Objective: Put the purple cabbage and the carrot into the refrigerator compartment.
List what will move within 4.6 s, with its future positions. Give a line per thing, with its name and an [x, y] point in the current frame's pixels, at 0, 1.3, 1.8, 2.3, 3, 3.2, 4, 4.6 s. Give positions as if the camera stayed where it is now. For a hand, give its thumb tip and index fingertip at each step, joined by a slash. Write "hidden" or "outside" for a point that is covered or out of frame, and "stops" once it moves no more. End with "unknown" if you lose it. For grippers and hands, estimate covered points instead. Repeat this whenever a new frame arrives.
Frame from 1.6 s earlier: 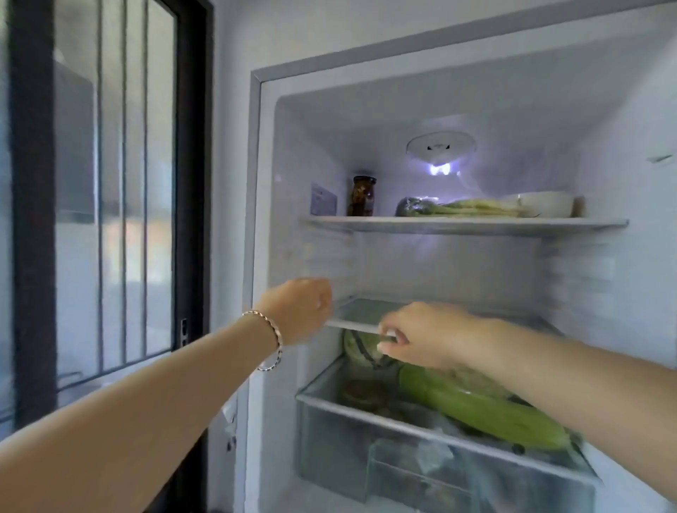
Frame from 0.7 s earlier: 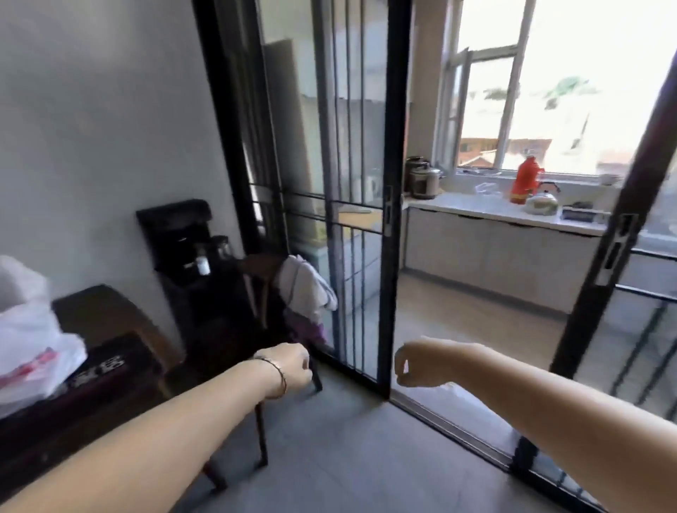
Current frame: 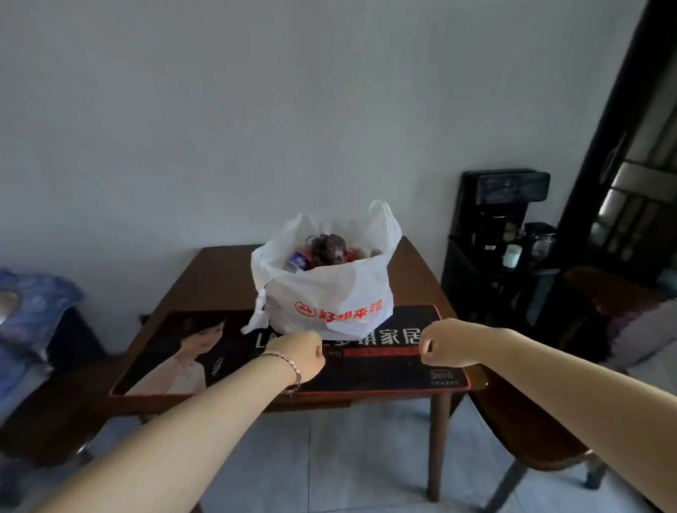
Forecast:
plastic-wrapped purple cabbage: [328, 250] [307, 222] [310, 176] [361, 194] [347, 195] [348, 197] outside hidden
plastic-wrapped tapered carrot: hidden [341, 233] [341, 233] [365, 256] [335, 217] [341, 205] [673, 459] hidden
white plastic shopping bag: [324, 283] [321, 255] [321, 243] [321, 243] [321, 243] [321, 243] hidden hidden
left hand: [319, 349]/[317, 361] [284, 249]/[285, 236] [294, 254]/[291, 240] [368, 267]/[376, 259] [343, 226]/[342, 224] [350, 214]/[347, 216] outside unknown
right hand: [420, 354]/[420, 358] [310, 250]/[336, 232] [328, 230]/[357, 205] [368, 243]/[399, 223] [350, 247]/[374, 220] [350, 246]/[380, 224] outside unknown

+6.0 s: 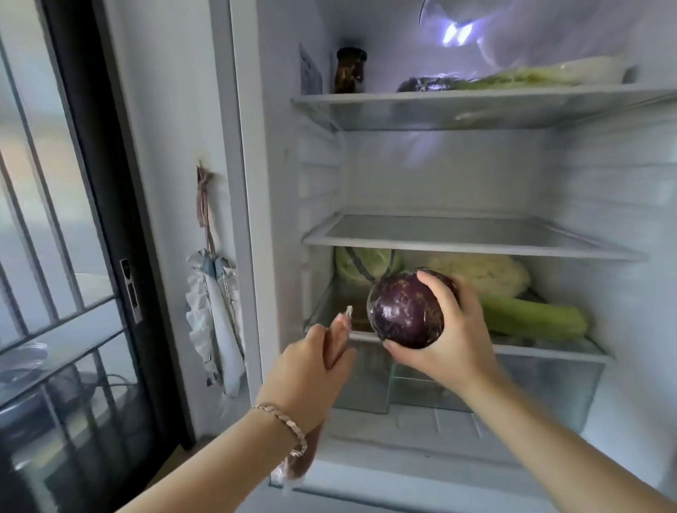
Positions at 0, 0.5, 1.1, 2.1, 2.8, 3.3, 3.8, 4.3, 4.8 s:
plastic-wrapped purple cabbage: [407, 309] [363, 286] [362, 277] stops
plastic-wrapped tapered carrot: [320, 386] [311, 364] [307, 366] [348, 314] [528, 25] [412, 87] [409, 94] stops
left hand: [354, 339]/[333, 346] [337, 325]/[317, 339] [334, 329]/[311, 346] [354, 258]/[345, 268] [371, 95]/[358, 108] [372, 94]/[365, 120] [372, 94]/[362, 119] [377, 94]/[358, 115] [313, 316]/[283, 343]
right hand: [387, 343]/[415, 272] [350, 308]/[382, 247] [343, 296]/[391, 247] [356, 348]/[354, 296] [500, 82]/[521, 29] [400, 91]/[419, 84] [403, 88]/[406, 90] [422, 81]/[427, 85] [437, 342]/[448, 350]

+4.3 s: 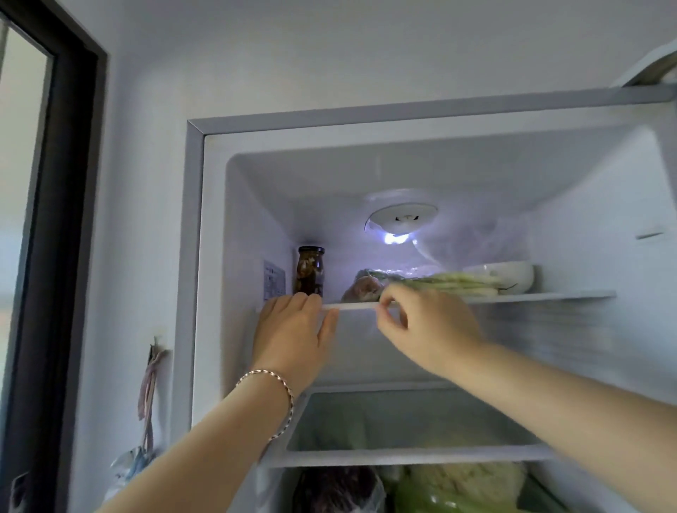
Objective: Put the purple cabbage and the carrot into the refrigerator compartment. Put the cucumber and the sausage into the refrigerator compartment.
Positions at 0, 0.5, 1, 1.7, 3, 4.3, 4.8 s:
left hand: [335, 308]/[319, 318] outside unknown
right hand: [373, 299]/[378, 297] outside unknown

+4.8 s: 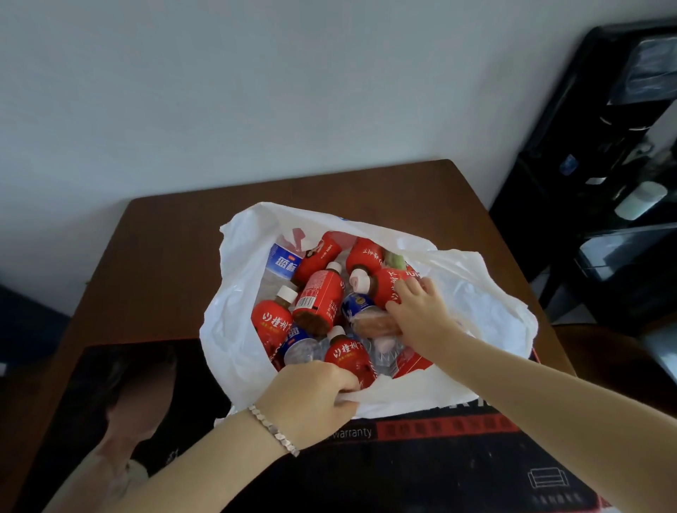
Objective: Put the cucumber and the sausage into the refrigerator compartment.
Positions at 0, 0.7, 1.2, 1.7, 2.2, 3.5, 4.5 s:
plastic-wrapped sausage: [389, 324] [440, 185] [431, 191] [435, 190] [430, 204] hidden hidden
plastic-wrapped green cucumber: [396, 261] [396, 261] [395, 257] [392, 253] [357, 256] hidden hidden
red beverage bottle with white cap: [389, 286] [412, 288] [409, 295] [409, 295] [409, 295] hidden hidden
white plastic shopping bag: [344, 317] [361, 300] [360, 272] [363, 277] [348, 285] hidden hidden
left hand: [364, 386]/[367, 383] [401, 271]/[398, 266] [407, 256]/[387, 241] [403, 251]/[390, 240] [378, 254]/[366, 220] unknown
right hand: [391, 333]/[382, 302] [466, 194]/[464, 178] [452, 198]/[449, 179] [457, 195]/[452, 175] [437, 230]/[442, 216] unknown

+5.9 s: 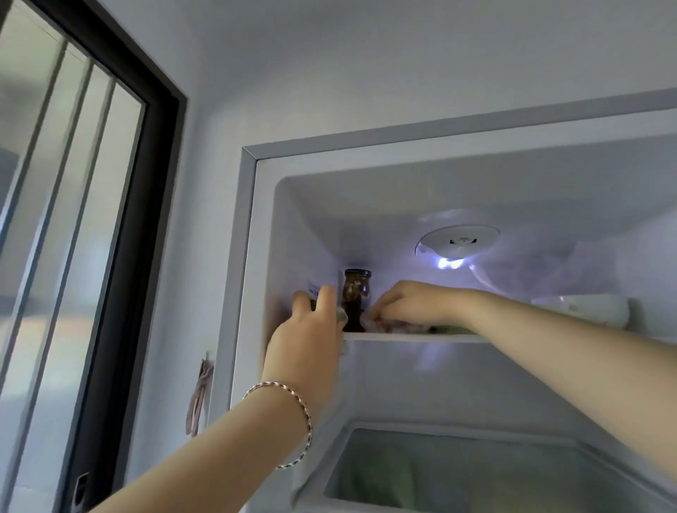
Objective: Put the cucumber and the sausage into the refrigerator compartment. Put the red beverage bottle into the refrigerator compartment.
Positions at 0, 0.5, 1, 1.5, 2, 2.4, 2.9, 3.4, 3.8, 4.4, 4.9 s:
plastic-wrapped green cucumber: [334, 314] [335, 314] [339, 318] [356, 304] [370, 320] [366, 321] [400, 334] hidden hidden hidden hidden
left hand: [330, 321]/[326, 293] [333, 321]/[327, 293] [341, 314]/[329, 295] [350, 314]/[353, 299] [359, 322]/[361, 323] [348, 313]/[349, 313] outside unknown
right hand: [382, 316]/[372, 329] [358, 327]/[352, 324] [377, 322]/[388, 329] [383, 319]/[370, 320] [388, 326]/[381, 304] [411, 308]/[410, 288] outside unknown

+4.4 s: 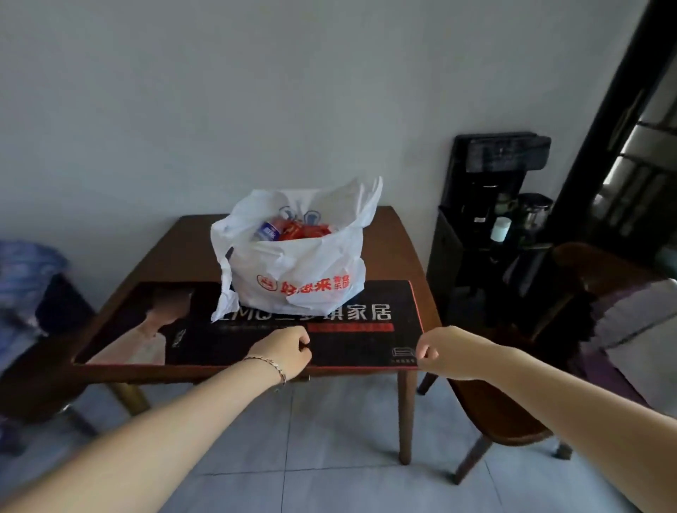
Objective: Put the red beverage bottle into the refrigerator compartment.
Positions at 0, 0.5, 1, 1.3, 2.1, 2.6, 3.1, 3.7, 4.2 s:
red beverage bottle with white cap: hidden hidden [309, 229] [320, 233] [307, 236] [308, 233] [299, 233] [305, 204] [432, 392]
red beverage bottle with white cap: hidden [284, 250] [284, 250] [284, 250] [287, 251] [278, 244] [267, 239] [280, 210] [405, 319]
white plastic shopping bag: [296, 254] [294, 240] [297, 248] [291, 236] [307, 245] stops
left hand: [309, 345]/[311, 339] [250, 235]/[251, 229] [243, 254]/[249, 236] [237, 244]/[242, 225] [306, 243]/[295, 245] [286, 251]/[283, 237] [277, 237]/[268, 231] [287, 214]/[283, 211] [420, 334]/[434, 329]
right hand: [415, 359]/[413, 357] [307, 226]/[306, 219] [301, 260]/[305, 267] [306, 245]/[303, 232] [304, 235]/[313, 233] [304, 235]/[313, 232] [292, 240]/[303, 234] [307, 203]/[317, 205] [438, 368]/[482, 401]

